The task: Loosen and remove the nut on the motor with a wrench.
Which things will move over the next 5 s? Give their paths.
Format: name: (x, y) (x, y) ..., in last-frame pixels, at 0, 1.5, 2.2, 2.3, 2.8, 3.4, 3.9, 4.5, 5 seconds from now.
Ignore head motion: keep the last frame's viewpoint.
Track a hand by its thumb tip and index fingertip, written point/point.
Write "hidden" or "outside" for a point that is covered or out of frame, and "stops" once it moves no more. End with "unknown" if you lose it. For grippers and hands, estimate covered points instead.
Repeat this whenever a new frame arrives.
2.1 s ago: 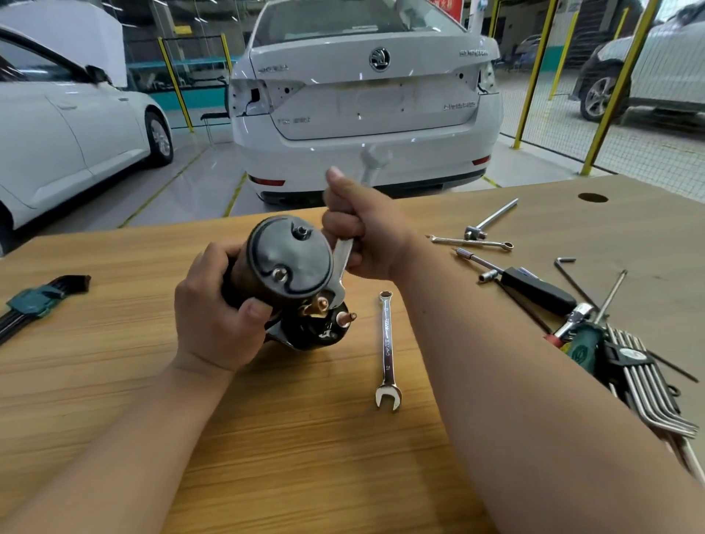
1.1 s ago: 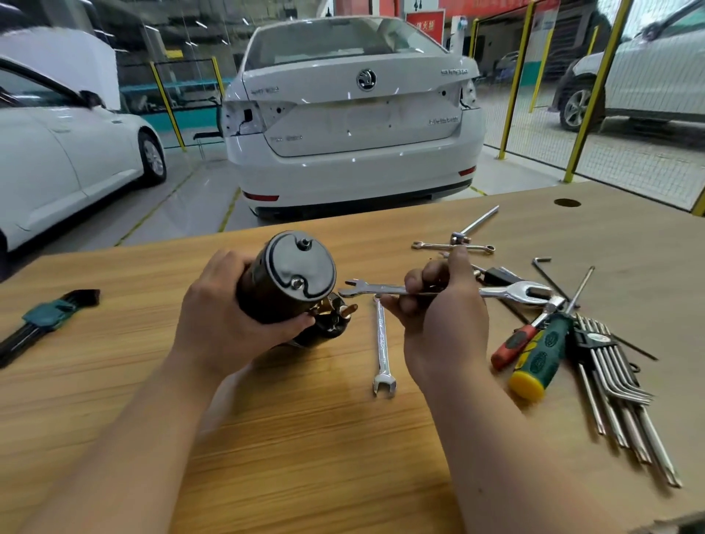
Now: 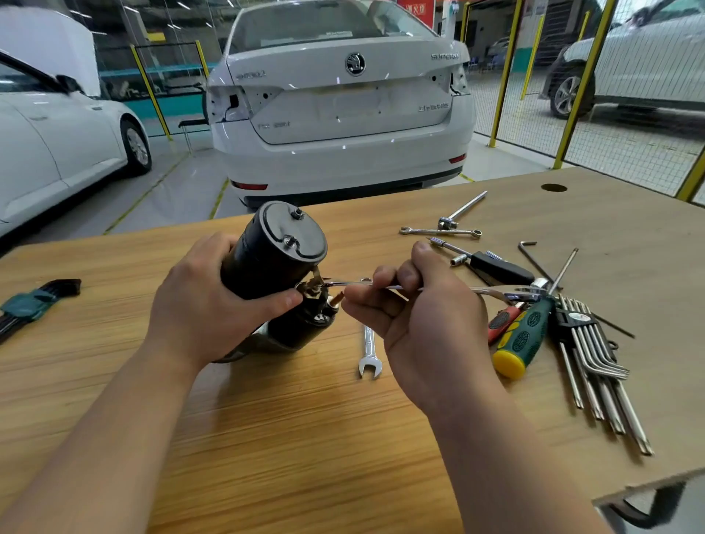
black starter motor: (275, 281) (272, 287) (270, 280) (264, 289) (250, 313) (250, 303) (247, 301) (246, 304) (253, 294)
large double open-end wrench: (424, 288) (417, 282) (416, 284) (425, 299) (414, 330) (370, 252) (315, 213) (406, 193) (409, 281)
small brass nut: (313, 288) (310, 303) (307, 301) (304, 306) (300, 330) (296, 317) (291, 316) (289, 318) (293, 309)
left hand: (294, 297)/(256, 259) (288, 308)/(248, 265) (282, 308)/(251, 258) (280, 319)/(243, 261) (268, 335)/(232, 268) (273, 325)/(230, 266) (274, 325)/(234, 264) (269, 327)/(226, 266) (276, 317)/(233, 266)
right hand: (410, 241)/(404, 284) (406, 236)/(406, 279) (413, 235)/(407, 274) (413, 248)/(402, 291) (405, 277)/(386, 342) (355, 202)/(372, 249) (274, 178)/(318, 212) (390, 136)/(407, 195) (407, 231)/(403, 283)

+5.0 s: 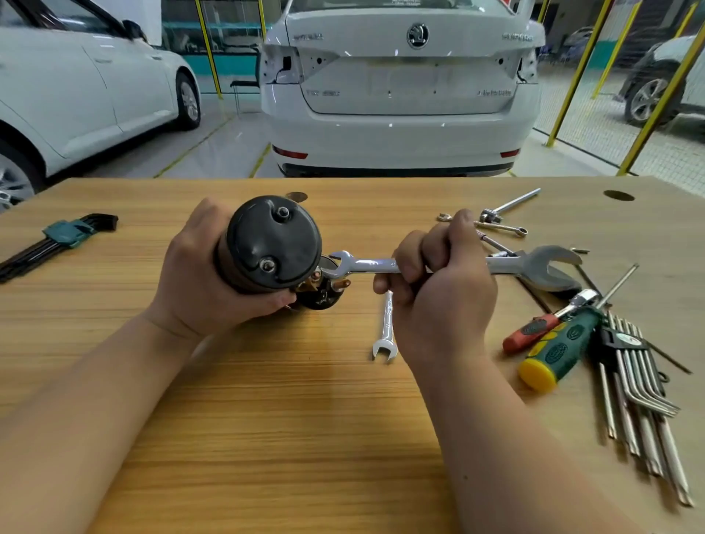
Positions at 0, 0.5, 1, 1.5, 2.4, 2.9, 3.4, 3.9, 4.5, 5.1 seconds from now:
large double open-end wrench: (444, 265) (429, 276) (436, 287) (435, 289) (428, 275) (416, 242) (409, 235) (388, 228) (312, 195) (420, 245)
small brass nut: (315, 275) (317, 273) (322, 268) (329, 264) (322, 270) (314, 274) (311, 273) (315, 273) stops
left hand: (297, 281)/(261, 222) (297, 278)/(258, 214) (300, 271)/(258, 212) (301, 274)/(262, 207) (293, 284)/(274, 199) (290, 276)/(259, 213) (286, 287)/(262, 210) (291, 284)/(265, 204) (295, 285)/(263, 207) (291, 285)/(257, 217)
right hand: (452, 210)/(439, 265) (431, 220)/(421, 276) (443, 235)/(420, 290) (449, 235)/(426, 284) (443, 221)/(425, 276) (422, 182)/(410, 251) (396, 174)/(386, 248) (382, 179)/(368, 229) (281, 134)/(297, 184) (448, 216)/(421, 235)

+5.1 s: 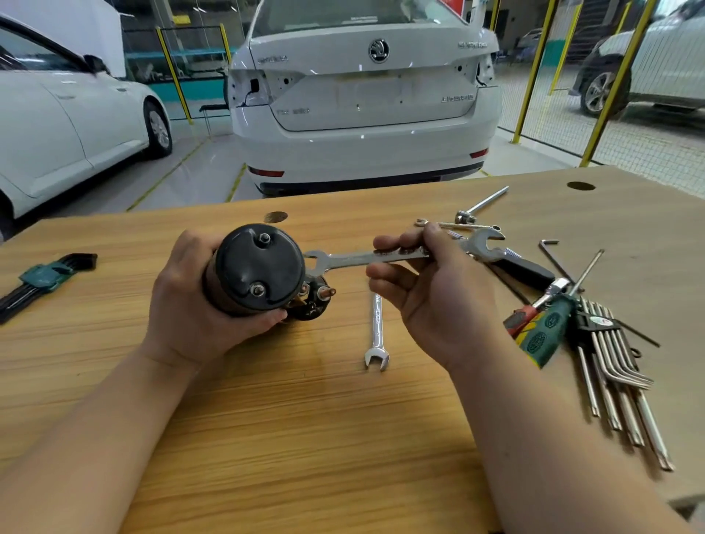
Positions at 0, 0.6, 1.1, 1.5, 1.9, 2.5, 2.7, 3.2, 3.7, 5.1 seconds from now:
large double open-end wrench: (399, 254) (404, 292) (388, 259) (361, 217) (351, 206) (400, 249) (412, 268) (400, 283) (382, 232) (405, 301)
small brass nut: (304, 291) (308, 286) (308, 285) (313, 278) (312, 274) (301, 286) (305, 290) (304, 283) stops
right hand: (422, 224)/(398, 245) (422, 263)/(389, 283) (405, 227)/(384, 246) (365, 183)/(357, 198) (350, 171)/(343, 183) (412, 206)/(397, 231) (430, 233)/(411, 252) (416, 253)/(392, 269) (387, 190)/(369, 226) (405, 266)/(369, 293)

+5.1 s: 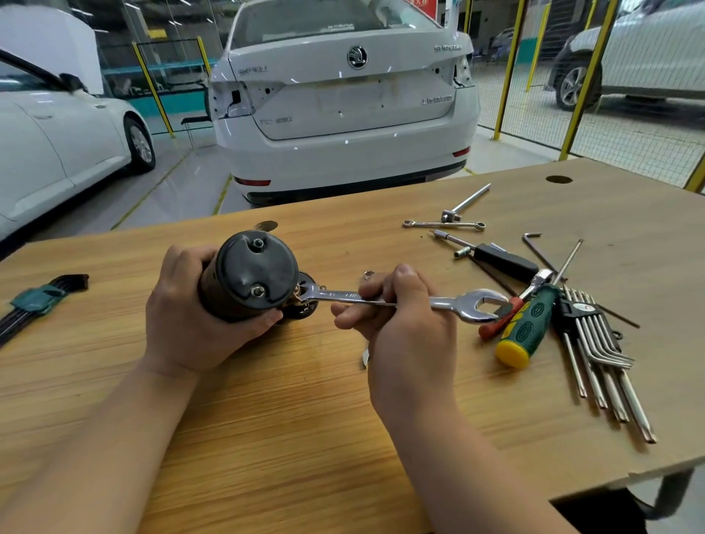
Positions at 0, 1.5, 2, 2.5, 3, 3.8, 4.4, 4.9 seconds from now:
black starter motor: (253, 280) (252, 282) (252, 281) (251, 280) (250, 279) (247, 285) (279, 279) (278, 278)
large double open-end wrench: (397, 301) (387, 268) (369, 235) (357, 192) (386, 268) (344, 209) (428, 241) (417, 265)
small brass nut: (300, 290) (296, 291) (296, 290) (295, 290) (294, 291) (293, 293) (316, 288) (321, 284)
left hand: (275, 305)/(223, 254) (272, 308)/(222, 250) (271, 308)/(222, 249) (270, 307)/(219, 248) (271, 309)/(225, 250) (270, 314)/(233, 253) (290, 293)/(287, 244) (245, 196)/(281, 239)
right hand: (395, 267)/(362, 295) (390, 233)/(389, 268) (364, 200)/(361, 232) (335, 156)/(337, 201) (397, 230)/(389, 265) (325, 173)/(323, 206) (445, 200)/(441, 223) (430, 227)/(430, 254)

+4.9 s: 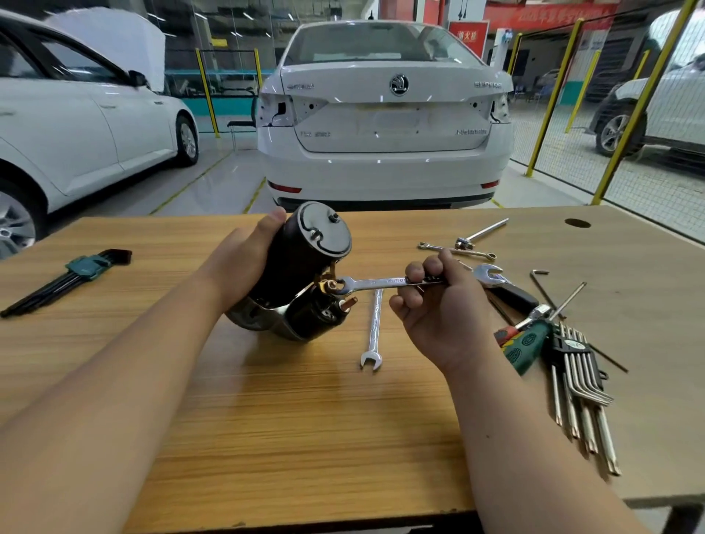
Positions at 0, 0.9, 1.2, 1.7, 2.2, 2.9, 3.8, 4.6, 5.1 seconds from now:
large double open-end wrench: (421, 281) (361, 248) (414, 231) (422, 279) (410, 278) (428, 245) (421, 285) (430, 259) (428, 292)
left hand: (281, 201)/(304, 242) (284, 206)/(287, 250) (289, 204)/(289, 253) (291, 204)/(283, 252) (290, 205)/(287, 252) (288, 201)/(280, 248) (288, 203)/(280, 251) (287, 204)/(279, 252) (294, 202)/(297, 249)
right hand: (438, 249)/(433, 272) (360, 208)/(352, 233) (426, 199)/(418, 212) (451, 258)/(432, 266) (436, 259)/(420, 266) (443, 228)/(440, 230) (448, 259)/(440, 280) (452, 231)/(452, 249) (460, 266)/(449, 282)

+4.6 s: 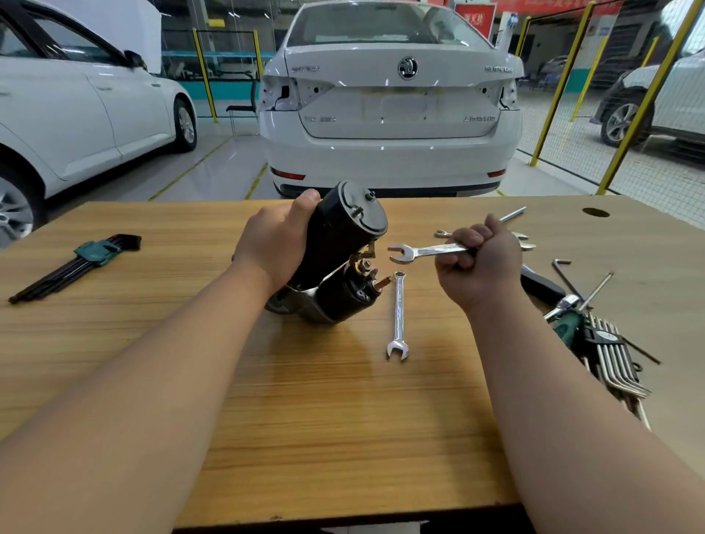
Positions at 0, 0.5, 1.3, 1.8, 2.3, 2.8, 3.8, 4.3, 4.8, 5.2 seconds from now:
large double open-end wrench: (457, 248) (457, 282) (482, 280) (460, 282) (449, 282) (398, 243) (474, 279) (461, 285) (429, 255) (462, 261)
small brass nut: (362, 266) (366, 265) (364, 266) (367, 266) (366, 266) (366, 269) (366, 268) (365, 278) stops
left hand: (314, 187)/(303, 239) (320, 185)/(321, 235) (318, 187)/(314, 236) (318, 185)/(312, 236) (319, 185)/(310, 234) (313, 189)/(303, 236) (323, 187)/(316, 232) (318, 192)/(320, 239) (314, 193)/(321, 237) (314, 193)/(324, 235)
right hand: (479, 219)/(482, 237) (490, 255)/(480, 271) (506, 258)/(505, 275) (501, 254)/(482, 274) (489, 260)/(469, 276) (410, 200)/(413, 220) (507, 245)/(491, 275) (498, 246)/(478, 277) (449, 215)/(445, 235) (488, 232)/(488, 243)

